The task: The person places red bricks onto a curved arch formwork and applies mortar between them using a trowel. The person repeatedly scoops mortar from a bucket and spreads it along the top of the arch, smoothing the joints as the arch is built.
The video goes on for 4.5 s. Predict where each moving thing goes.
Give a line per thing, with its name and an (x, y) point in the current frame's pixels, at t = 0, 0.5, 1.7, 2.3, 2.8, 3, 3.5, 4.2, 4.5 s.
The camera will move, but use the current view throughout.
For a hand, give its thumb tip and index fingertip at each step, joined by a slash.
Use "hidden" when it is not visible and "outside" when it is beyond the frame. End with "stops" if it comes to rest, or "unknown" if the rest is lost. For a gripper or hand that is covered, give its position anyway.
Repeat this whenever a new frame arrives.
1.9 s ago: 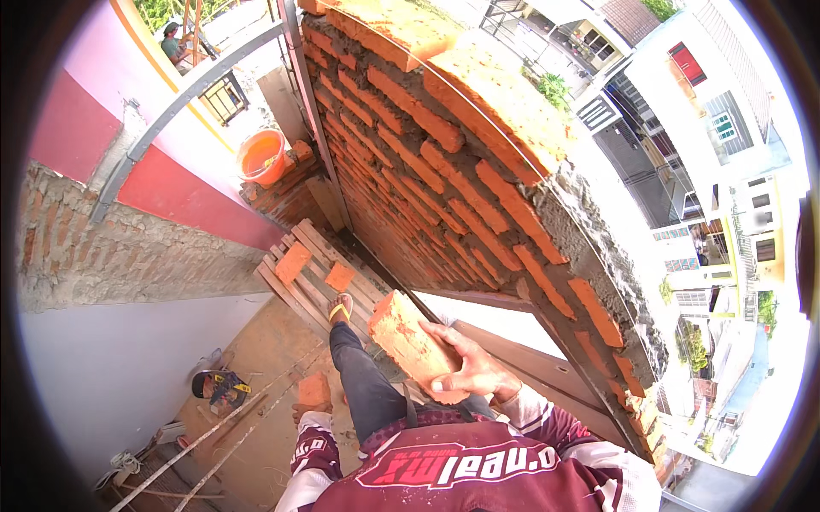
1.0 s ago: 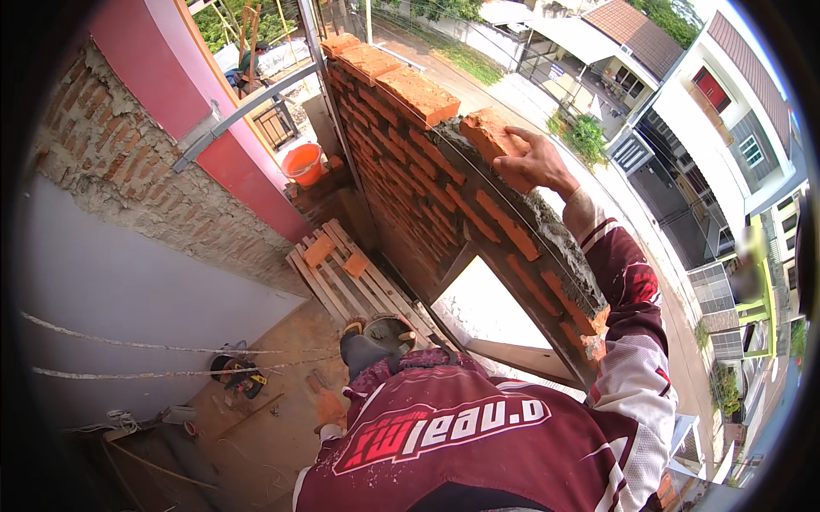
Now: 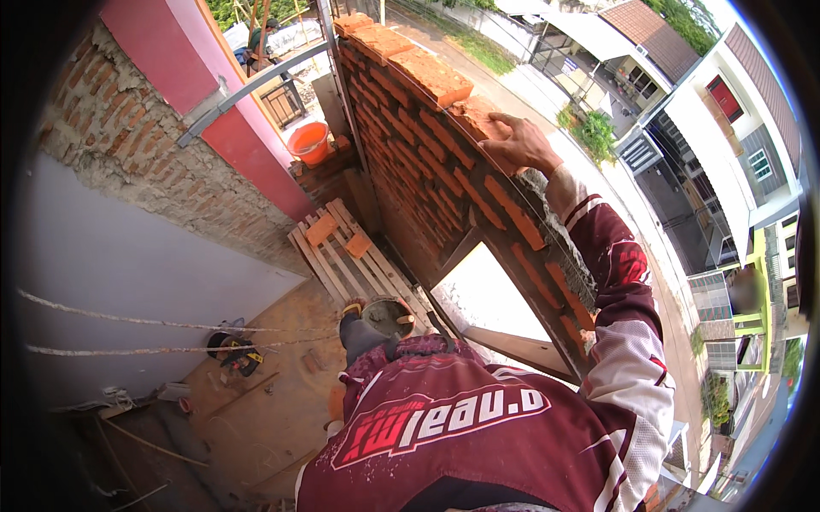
red clay brick: (483, 125) (481, 125) (487, 133) (496, 136) stops
red clay brick: (337, 401) (333, 395) (332, 406) (350, 319) (623, 250) (622, 220) (564, 213) (559, 209) (559, 207)
left hand: (338, 380)/(344, 382) (338, 379)/(342, 380) (338, 392)/(339, 392) (354, 340)/(350, 323) (628, 285)/(599, 256) (592, 322)/(579, 274) (317, 376)/(315, 379) (344, 326)/(340, 325) (338, 345)/(335, 348)
right hand: (483, 145)/(492, 120) (483, 150)/(490, 123) (502, 152)/(510, 128) (464, 326)/(457, 278) (637, 278)/(634, 230) (631, 234)/(635, 195) (569, 235)/(571, 193) stops

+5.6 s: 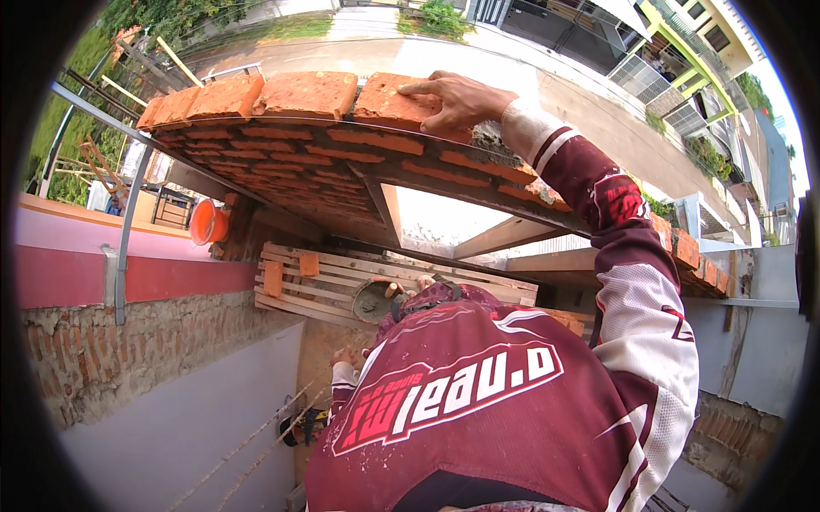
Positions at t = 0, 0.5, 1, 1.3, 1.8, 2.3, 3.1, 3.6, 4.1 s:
left hand: (348, 343)/(348, 347) (351, 340)/(352, 342) (410, 336)/(395, 342) (440, 329)/(415, 335) (465, 331)/(438, 335) (472, 327)/(459, 327) (461, 322)/(455, 328) (448, 330)/(441, 340) (432, 340)/(429, 347)
right hand: (427, 127)/(405, 91) (418, 116)/(414, 67) (479, 301)/(485, 298) (491, 318)/(517, 318) (516, 330)/(509, 308) (515, 320)/(498, 296) (504, 303)/(492, 288) (476, 307)/(483, 301) (442, 86)/(434, 54)

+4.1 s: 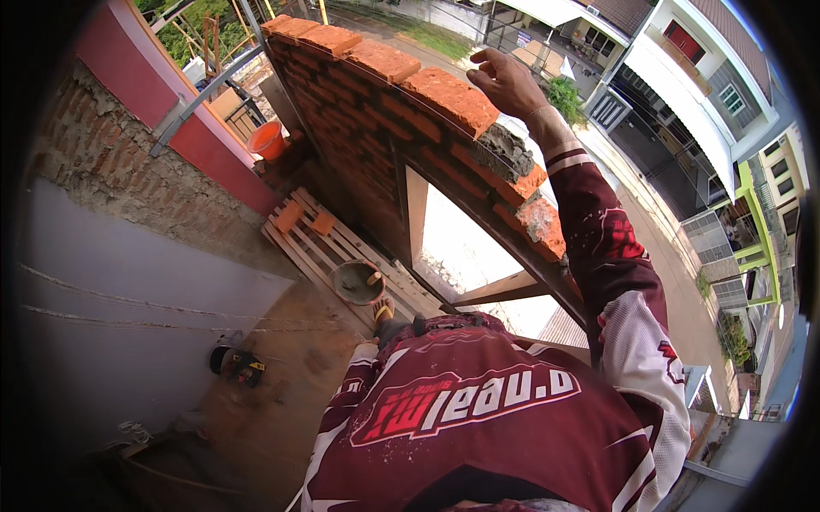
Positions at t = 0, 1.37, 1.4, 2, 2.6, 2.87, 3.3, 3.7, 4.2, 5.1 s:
red clay brick: (451, 100) (369, 261) (362, 263) (345, 371) (387, 407) (405, 420) (398, 416) (388, 404) (366, 392) (337, 341)
wooden-handled trowel: (372, 279) (372, 279) (372, 279) (373, 266) (367, 281) (374, 277) (372, 296) (371, 288) (353, 247) (481, 96)
left hand: (380, 340)/(375, 345) (402, 326)/(409, 305) (399, 327)/(404, 307) (386, 417)/(378, 430) (444, 451)/(437, 462) (440, 448)/(433, 458) (431, 449)/(424, 456) (423, 445)/(417, 448) (398, 429)/(393, 426) (357, 347)/(353, 340)
right hand: (466, 82)/(476, 62) (392, 289)/(405, 253) (386, 294)/(399, 263) (376, 285)/(373, 279) (377, 289)/(376, 285) (385, 284)/(382, 279) (374, 301)/(379, 299) (374, 294)/(379, 296) (377, 250)/(383, 259) (510, 119)/(512, 115)

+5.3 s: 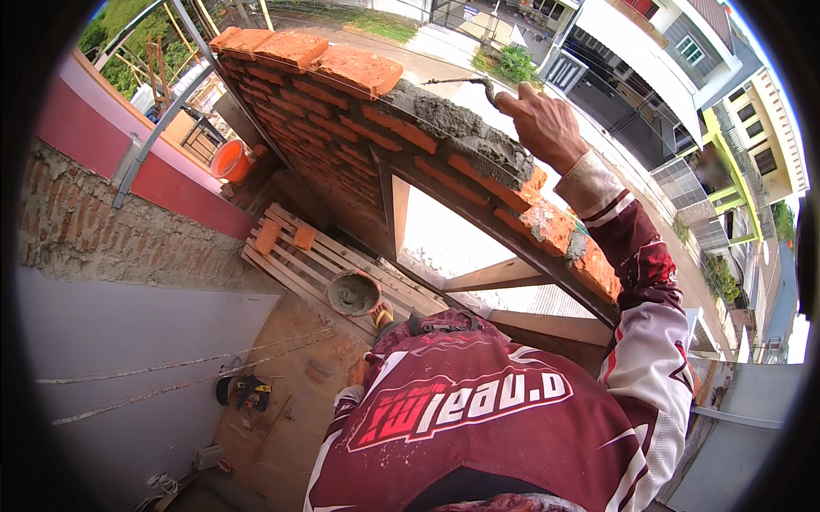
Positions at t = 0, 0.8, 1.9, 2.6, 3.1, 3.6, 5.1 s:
red clay brick: (357, 372) (339, 368) (347, 377) (392, 393) (412, 255) (521, 94) (454, 100)
wooden-handled trowel: (479, 86) (420, 203) (431, 250) (379, 297) (371, 297) stops
left hand: (369, 365)/(360, 362) (357, 373)/(349, 371) (360, 372)/(356, 374) (385, 391)/(392, 397) (413, 302)/(394, 319) (376, 304)/(367, 297) (352, 378)/(351, 381)
right hand: (518, 111)/(504, 102) (429, 239)/(439, 220) (437, 276)/(443, 275) (379, 306)/(389, 307) (397, 285)/(386, 297) (514, 118)/(500, 75) (444, 123)/(442, 86)

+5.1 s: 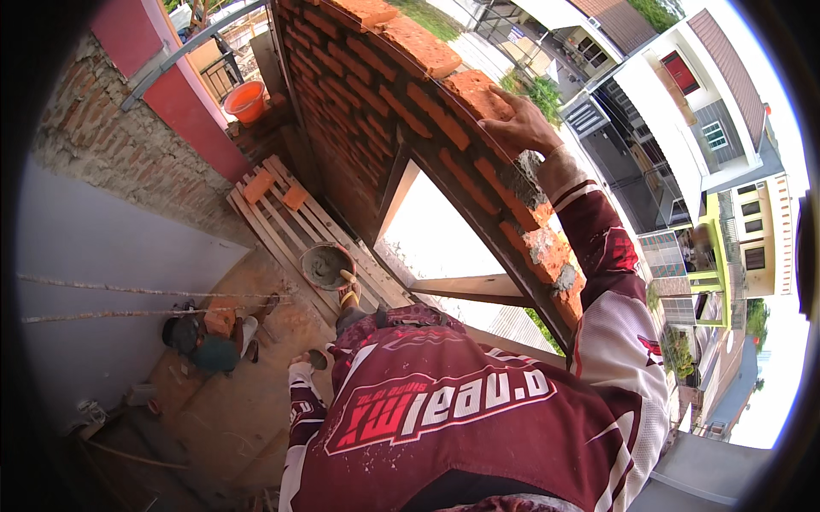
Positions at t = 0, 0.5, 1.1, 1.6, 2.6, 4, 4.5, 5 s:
left hand: (306, 350)/(304, 354) (305, 346)/(306, 349) (303, 346)/(304, 349) (301, 331)/(300, 334) (305, 360)/(296, 354) (309, 376)/(298, 367) (310, 365)/(303, 360) (333, 336)/(320, 332)
right hand: (484, 125)/(491, 91) (487, 127)/(492, 92) (495, 117)/(500, 93) (503, 107)/(514, 79) (460, 369)/(461, 369) (438, 369)/(434, 370) (445, 361)/(441, 361) (458, 340)/(457, 340)

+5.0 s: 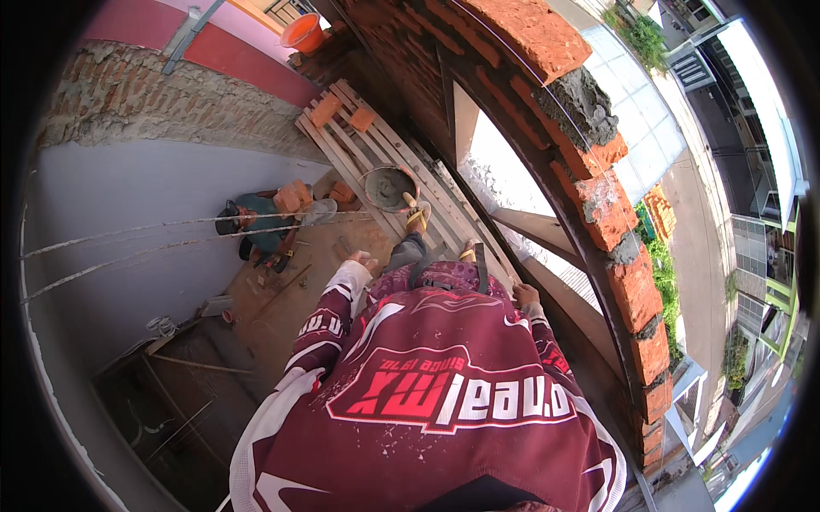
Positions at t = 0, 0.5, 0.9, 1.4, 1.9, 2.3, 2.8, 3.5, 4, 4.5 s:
wooden-handled trowel: (407, 198) (407, 198) (407, 198) (407, 198) (407, 198) (407, 198) (406, 196) (415, 188) (443, 216) (457, 244)
left hand: (376, 262)/(366, 256) (377, 308)/(371, 308) (389, 333)/(388, 332) (391, 314)/(383, 312) (408, 332)/(402, 330) (457, 325)/(430, 311) (461, 319)/(434, 303) (451, 315)/(429, 301) unknown
right hand: (511, 285)/(513, 284) (510, 267)/(515, 264) (516, 285)/(521, 281) (518, 300)/(521, 296) (513, 293)/(516, 289) (467, 241)/(472, 233) (408, 203)/(413, 197) (435, 198)/(431, 202) (460, 237)/(464, 236) (470, 261)/(477, 259)

